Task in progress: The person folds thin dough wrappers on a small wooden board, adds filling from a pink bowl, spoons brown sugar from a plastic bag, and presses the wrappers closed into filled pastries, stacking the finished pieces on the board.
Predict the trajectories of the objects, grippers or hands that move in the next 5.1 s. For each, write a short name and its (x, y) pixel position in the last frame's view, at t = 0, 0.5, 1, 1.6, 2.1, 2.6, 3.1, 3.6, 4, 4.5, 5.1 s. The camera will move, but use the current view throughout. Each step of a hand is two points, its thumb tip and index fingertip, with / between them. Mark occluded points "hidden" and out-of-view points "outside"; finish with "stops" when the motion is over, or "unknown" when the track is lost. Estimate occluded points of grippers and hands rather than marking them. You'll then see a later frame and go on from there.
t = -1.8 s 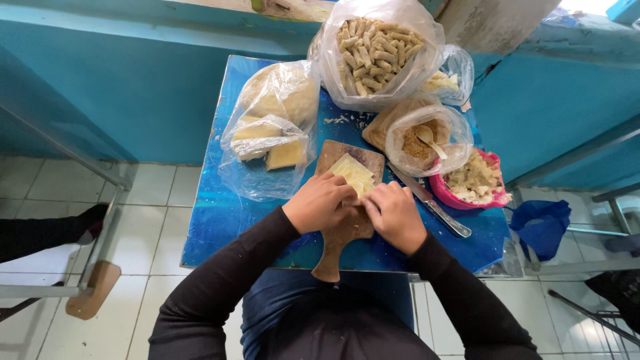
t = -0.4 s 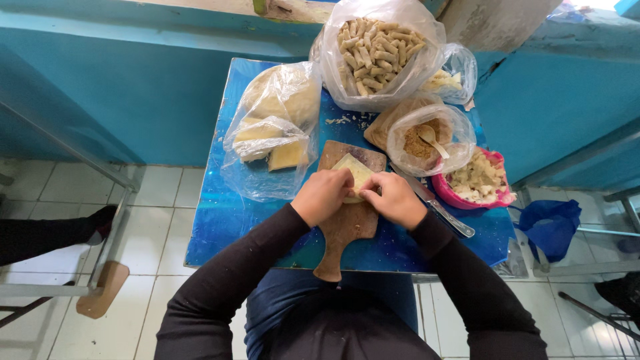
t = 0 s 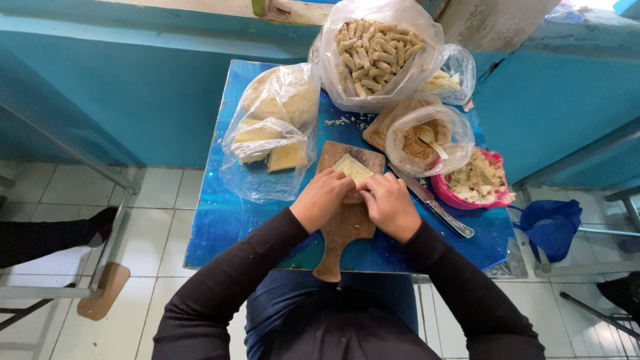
white plastic spoon: (431, 140) (431, 140) (431, 140) (431, 140) (431, 140) (431, 140) (429, 139) (438, 126) (438, 133) (435, 137) (406, 159)
thin yellow dough wrapper: (353, 177) (354, 176) (354, 174) (354, 172) (343, 189) (370, 61) hidden hidden hidden hidden hidden
left hand: (343, 194)/(350, 191) (341, 191)/(346, 187) (342, 187)/(346, 186) (339, 186)/(346, 161) (350, 194)/(347, 189) (385, 73)/(386, 32) (333, 188)/(324, 178) (337, 189)/(329, 181) (337, 190)/(332, 186) stops
right hand: (364, 196)/(361, 192) (362, 189)/(362, 186) (362, 188)/(358, 184) (367, 179)/(362, 167) (386, 162)/(389, 146) (422, 154)/(435, 139) (428, 150)/(437, 140) (440, 117)/(444, 115) (451, 119)/(446, 122) (452, 125)/(445, 126) (435, 149)/(426, 150)

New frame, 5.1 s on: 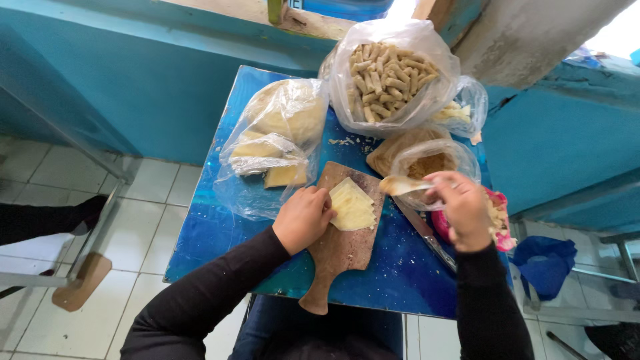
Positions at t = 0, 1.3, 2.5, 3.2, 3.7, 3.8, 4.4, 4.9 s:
white plastic spoon: (407, 186) (429, 176) stops
left hand: (333, 214)/(325, 207) (337, 218)/(335, 216) (345, 223)/(355, 210) (345, 229)/(350, 219) (350, 225)/(354, 214) (345, 226)/(356, 216) (352, 234)/(346, 222) (360, 218)/(349, 215)
right hand: (438, 179)/(428, 179) (383, 220)/(389, 215) (366, 221)/(365, 209) (370, 228)/(381, 224) (367, 222)/(372, 212) (372, 221)/(370, 210) (366, 219)/(367, 218) (367, 216)/(370, 215)

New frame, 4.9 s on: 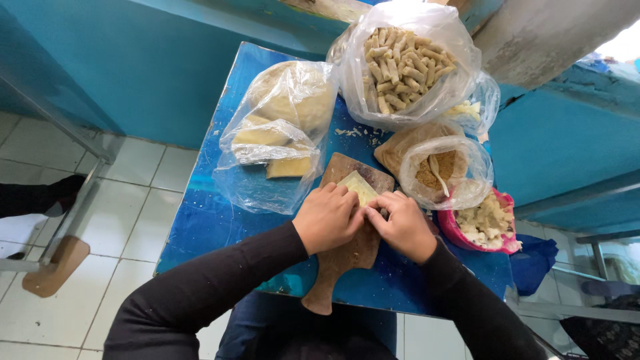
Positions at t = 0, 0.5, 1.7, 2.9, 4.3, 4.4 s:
left hand: (361, 213)/(350, 209) (362, 213)/(350, 208) (353, 209)/(350, 205) (344, 217)/(341, 215) (350, 208)/(348, 204) (349, 208)/(347, 204)

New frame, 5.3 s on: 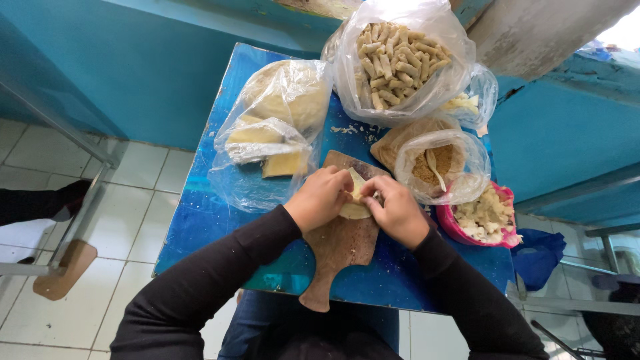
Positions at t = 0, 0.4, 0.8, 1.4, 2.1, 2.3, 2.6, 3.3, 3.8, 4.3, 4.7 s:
white plastic spoon: (435, 168) (435, 168) (435, 168) (435, 168) (435, 168) (435, 168) (435, 168) (447, 153) (447, 149) (448, 153) (459, 159)
thin yellow dough wrapper: (356, 190) (355, 189) (354, 186) (353, 180) (403, 87) hidden hidden hidden hidden hidden hidden
left hand: (347, 196)/(346, 189) (348, 201)/(346, 197) (339, 195)/(345, 191) (336, 193)/(340, 190) (345, 190)/(348, 167) (343, 190)/(346, 172) (345, 191)/(341, 181) (343, 198)/(334, 189) stops
right hand: (365, 200)/(365, 192) (362, 205)/(361, 199) (365, 196)/(361, 192) (363, 198)/(354, 186) (431, 106)/(420, 94) (448, 100)/(439, 86) (431, 190)/(446, 183) (465, 154)/(461, 148) (457, 151)/(462, 151) (458, 147)/(460, 145) (484, 154)/(482, 157)

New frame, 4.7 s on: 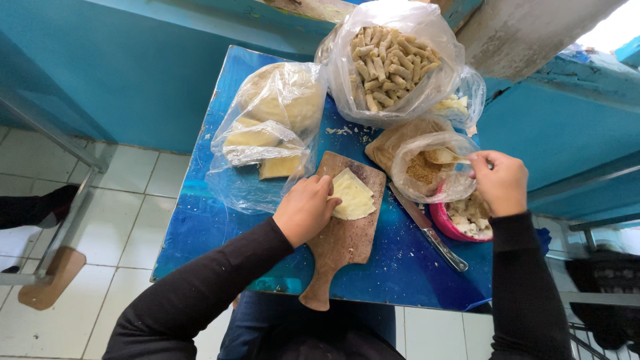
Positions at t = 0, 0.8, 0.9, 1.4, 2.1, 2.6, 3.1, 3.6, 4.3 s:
white plastic spoon: (450, 158) (364, 203) (362, 206) (434, 176) (442, 183) stops
left hand: (338, 201)/(328, 193) (330, 206)/(323, 199) (331, 204)/(326, 199) (341, 199)/(342, 190) (344, 207)/(353, 195) (347, 213)/(344, 207) (343, 197)/(341, 194) (338, 203)/(341, 199) (334, 197)/(339, 191)
right hand: (473, 153)/(471, 156) (396, 224)/(380, 207) (396, 230)/(377, 214) (430, 190)/(433, 174) (367, 204)/(369, 200) (363, 216)/(361, 209) (359, 199)/(365, 200) (357, 202)/(356, 197) (358, 194)/(357, 190)

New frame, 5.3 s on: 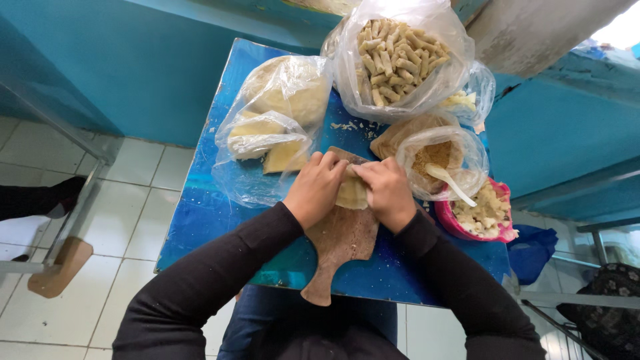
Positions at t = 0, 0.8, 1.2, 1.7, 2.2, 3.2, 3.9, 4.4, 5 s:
white plastic spoon: (448, 181) (448, 181) (443, 176) (444, 163) (452, 159) (366, 194) (447, 162) stops
left hand: (339, 184)/(344, 167) (340, 181)/(337, 175) (339, 186)/(330, 178) (337, 190)/(326, 183) (336, 195)/(326, 185) (335, 196)/(328, 187) (334, 192)/(330, 190) (342, 198)/(340, 184) (340, 194)/(339, 190)
right hand: (364, 180)/(352, 166) (446, 137)/(451, 135) (449, 189)/(454, 174) (457, 166)/(457, 163) (465, 156)/(464, 155) (395, 212)/(381, 194) (371, 199)/(377, 197) (457, 169)/(472, 160) (462, 154)/(464, 154)

